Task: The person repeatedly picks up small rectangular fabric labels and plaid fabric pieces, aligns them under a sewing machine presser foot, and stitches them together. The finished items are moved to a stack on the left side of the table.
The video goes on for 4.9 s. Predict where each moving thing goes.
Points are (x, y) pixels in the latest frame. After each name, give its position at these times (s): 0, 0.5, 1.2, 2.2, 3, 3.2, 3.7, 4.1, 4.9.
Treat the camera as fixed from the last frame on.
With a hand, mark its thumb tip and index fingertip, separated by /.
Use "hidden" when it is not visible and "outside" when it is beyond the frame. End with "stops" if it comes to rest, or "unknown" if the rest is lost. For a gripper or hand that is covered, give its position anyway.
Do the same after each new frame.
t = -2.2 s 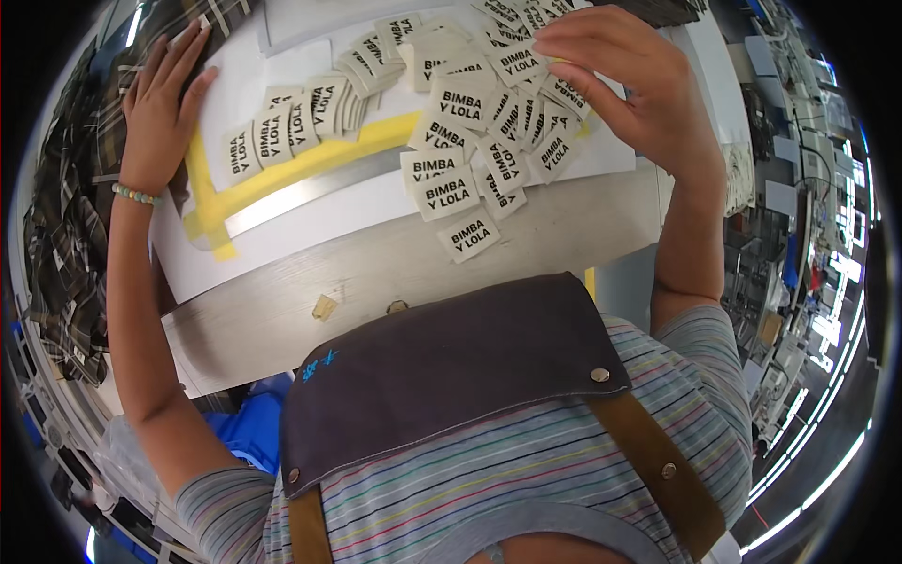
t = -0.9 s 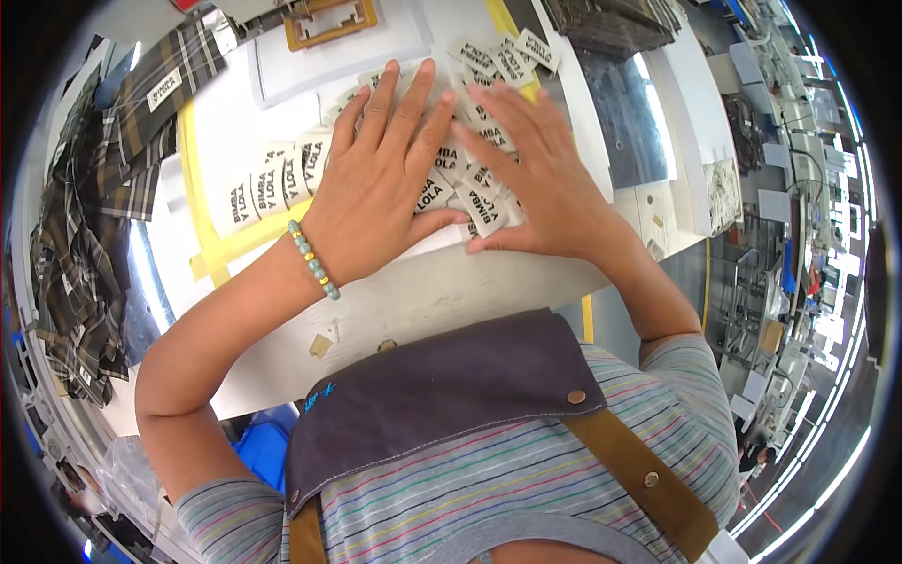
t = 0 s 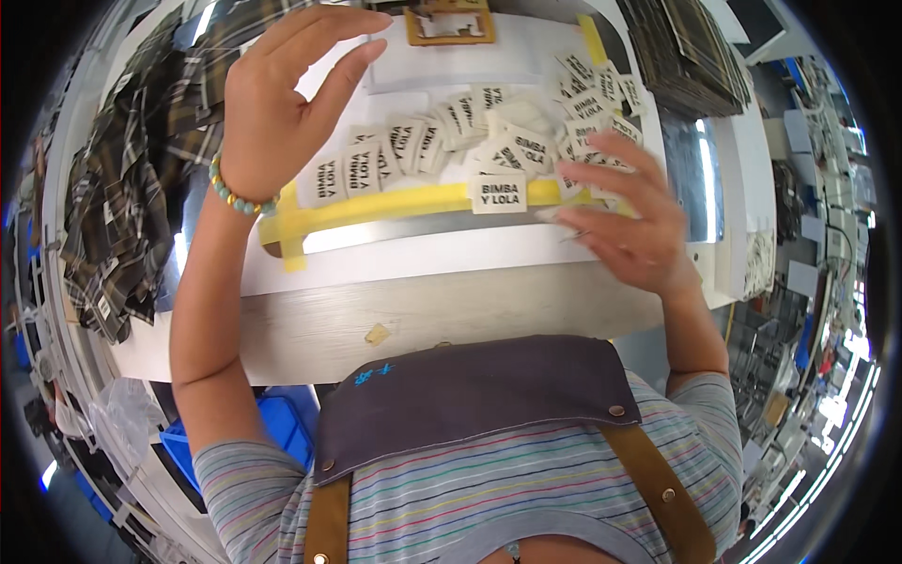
translucent white backing sheet: hidden (412, 99) (408, 100) (405, 85) (460, 54) (463, 53) (462, 46) stops
left hand: (365, 45)/(379, 24) (388, 94)/(399, 67) (394, 107)/(390, 88) (388, 106)/(379, 91) (449, 128)/(456, 80) (454, 130)/(462, 83) (447, 120)/(445, 70) (435, 115)/(441, 67) (446, 120)/(443, 61)
right hand: (575, 232)/(565, 215) (495, 110)/(490, 89) (428, 92)/(431, 88) (429, 76)/(427, 71) (493, 37)/(495, 31) (508, 38)/(511, 36) (510, 46)/(504, 34) (485, 106)/(475, 55) (475, 102)/(469, 51)

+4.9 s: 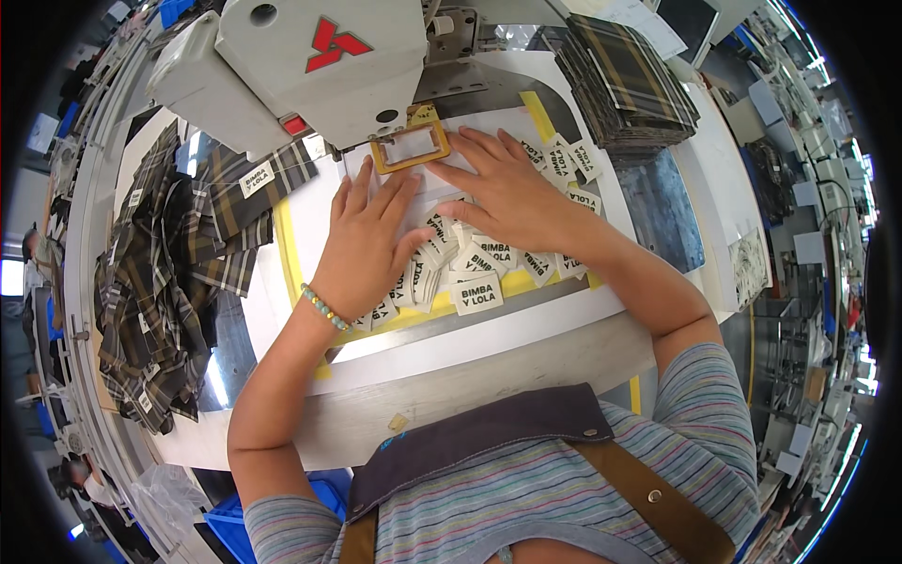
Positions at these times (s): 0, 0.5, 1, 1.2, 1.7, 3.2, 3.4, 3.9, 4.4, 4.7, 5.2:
plaid fabric piece: (631, 70) (631, 70) (631, 70) (626, 64) (620, 45) (442, 135) (499, 128) (466, 127) (416, 143) (411, 153) (413, 157)
pile of white labels: (479, 245) (479, 245) (479, 245) (508, 234) (498, 265) stops
left hand: (424, 233)/(411, 179) (433, 223)/(414, 166) (452, 245)/(453, 197) (489, 262)/(501, 210) (475, 246)/(501, 196) (383, 205)/(396, 183) (431, 219)/(449, 188) (404, 226)/(417, 195) (375, 213)/(383, 195) (354, 235)/(364, 205) (344, 241)/(351, 215)
right hand: (446, 211)/(432, 162) (453, 207)/(445, 162) (641, 116)/(635, 93) (641, 114)/(633, 96) (641, 95)/(635, 83) (506, 163)/(497, 156) (548, 156)/(545, 156) (526, 155)/(523, 151) (490, 163)/(477, 151) (500, 174)/(487, 154) (490, 191)/(471, 164)

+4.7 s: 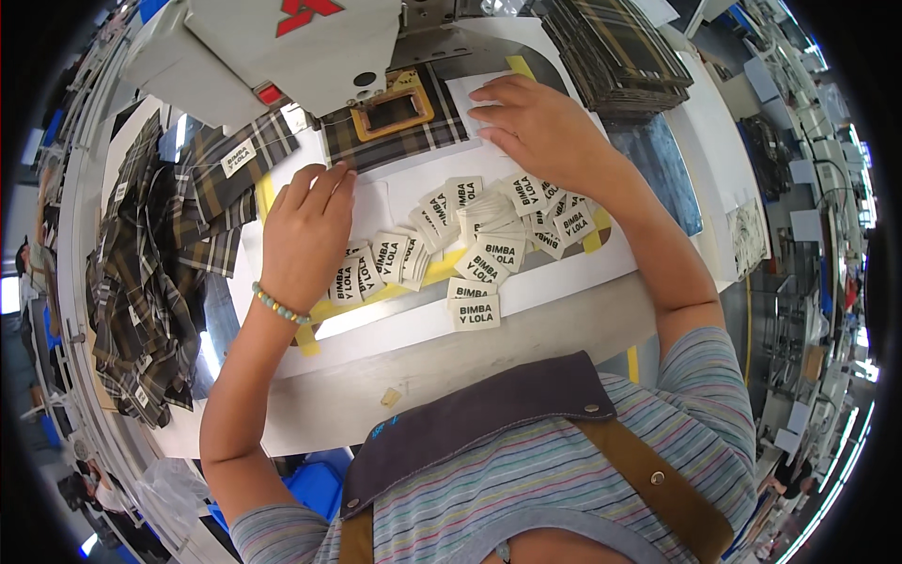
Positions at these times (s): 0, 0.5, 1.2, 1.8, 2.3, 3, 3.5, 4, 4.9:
Bimba y Lola label: hidden hidden hidden hidden hidden (481, 167) (484, 172) (478, 153) (417, 92)
left hand: (338, 206)/(347, 174) (328, 212)/(334, 184) (334, 215)/(346, 182) (483, 341)/(499, 243) (482, 295)/(470, 172) (459, 250)/(474, 183) (393, 203)/(397, 175) (417, 209)/(418, 182) (367, 159)/(368, 143)
right hand: (487, 136)/(473, 118) (478, 155)/(457, 128) (488, 159)/(460, 129) (542, 142)/(530, 89) (548, 259)/(545, 155) (539, 145)/(525, 122) (488, 167)/(474, 157) (495, 146)/(482, 132) (432, 79)/(433, 79)

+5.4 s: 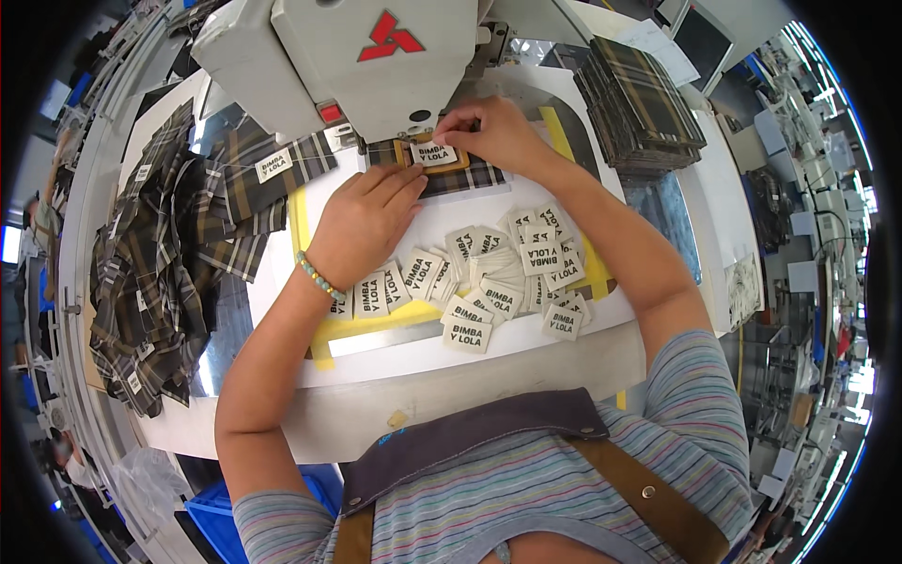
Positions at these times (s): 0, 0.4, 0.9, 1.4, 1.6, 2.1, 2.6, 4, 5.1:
Bimba y Lola label: (434, 152) (433, 155) (434, 151) (433, 153) (432, 152) (429, 153) (429, 152) (430, 140) (402, 155)
left hand: (413, 210)/(420, 181) (415, 211)/(420, 167) (416, 210)/(418, 163) (414, 204)/(413, 161) (393, 191)/(386, 164) (390, 192)/(386, 158) (388, 197)/(384, 161) (360, 219)/(365, 181) (480, 298)/(493, 227)
right hand: (439, 141)/(439, 134) (437, 141)/(437, 135) (478, 143)/(455, 142) (468, 150)/(448, 150) (464, 148)/(443, 148) (462, 158)/(426, 161) (459, 158)/(422, 161) (457, 148)/(432, 144) (557, 290)/(556, 269)

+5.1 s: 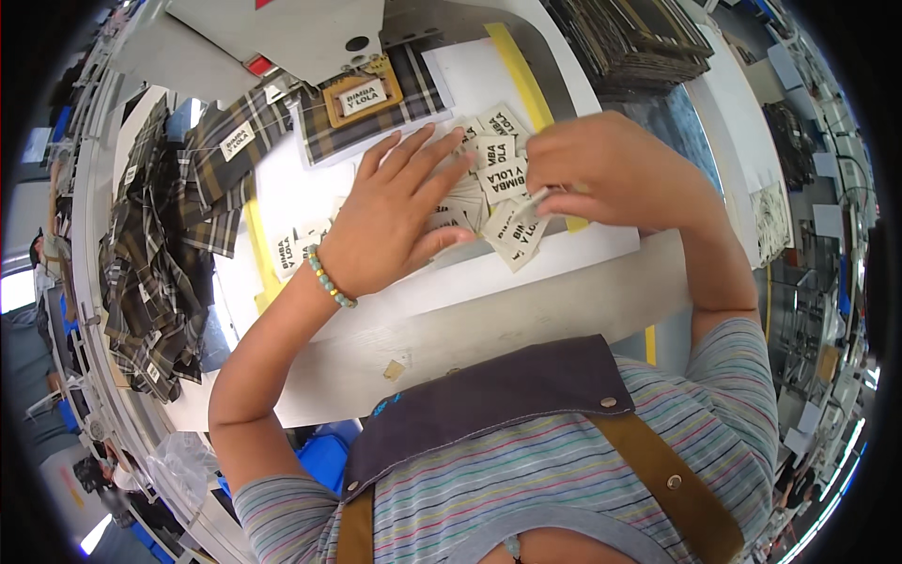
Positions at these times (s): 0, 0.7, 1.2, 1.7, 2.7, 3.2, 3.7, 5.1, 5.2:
plaid fabric piece: (369, 106) (369, 106) (369, 106) (369, 106) (372, 95) (371, 85) (245, 152) stops
Bimba y Lola label: (362, 96) (362, 96) (362, 96) (368, 93) (380, 87) (387, 85) (243, 160) stops
left hand: (462, 231)/(465, 151) (360, 140)/(371, 99) (359, 142)/(370, 99) (356, 128)/(366, 90) (322, 149)/(301, 106) (345, 125)/(328, 120) (220, 189)/(211, 190) (330, 195)/(329, 187) (331, 194)/(333, 187)
right hand: (547, 214)/(544, 190) (474, 98)/(468, 92) (484, 65)/(473, 59) (477, 77)/(472, 71) (450, 98)/(442, 76) (456, 99)/(458, 88) (456, 122)/(451, 106) (362, 181)/(346, 162) (365, 176)/(358, 157)

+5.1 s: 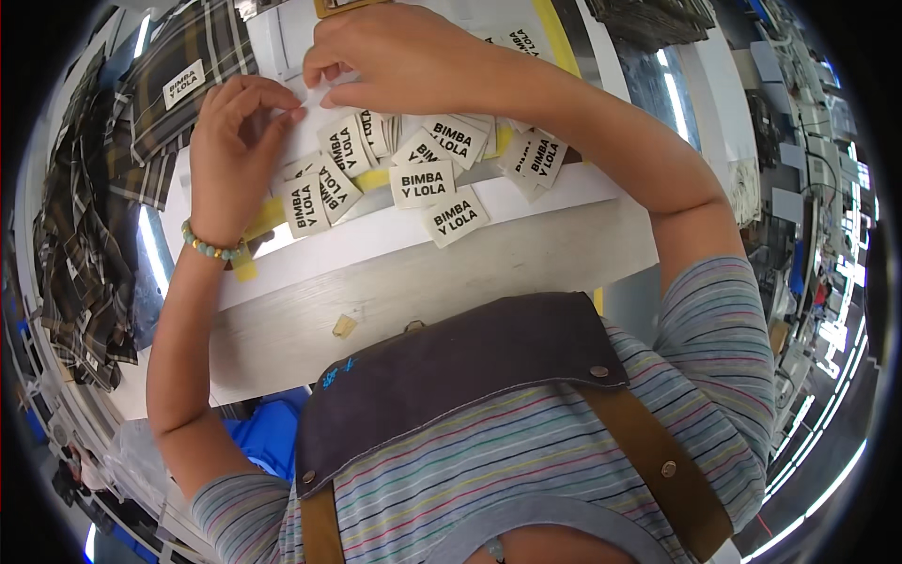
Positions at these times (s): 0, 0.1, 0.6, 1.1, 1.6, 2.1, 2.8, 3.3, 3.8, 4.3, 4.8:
translucent white backing sheet: (309, 107) (310, 96) (323, 80) (388, 11) (380, 6) (379, 2) outside outside stops
left hand: (286, 120)/(286, 109) (288, 116)/(293, 107) (310, 94)/(305, 59) (356, 93)/(363, 47) (371, 101)/(368, 37) (345, 107)/(350, 38) (384, 104)/(368, 23) (351, 119)/(352, 47) (356, 110)/(370, 59) (421, 86)/(441, 51) (405, 91)/(422, 55)
right hand: (326, 103)/(309, 81) (333, 94)/(325, 74) (349, 70)/(353, 63) outside outside (422, 61)/(403, 20) (416, 59)/(399, 18) outside outside outside unknown

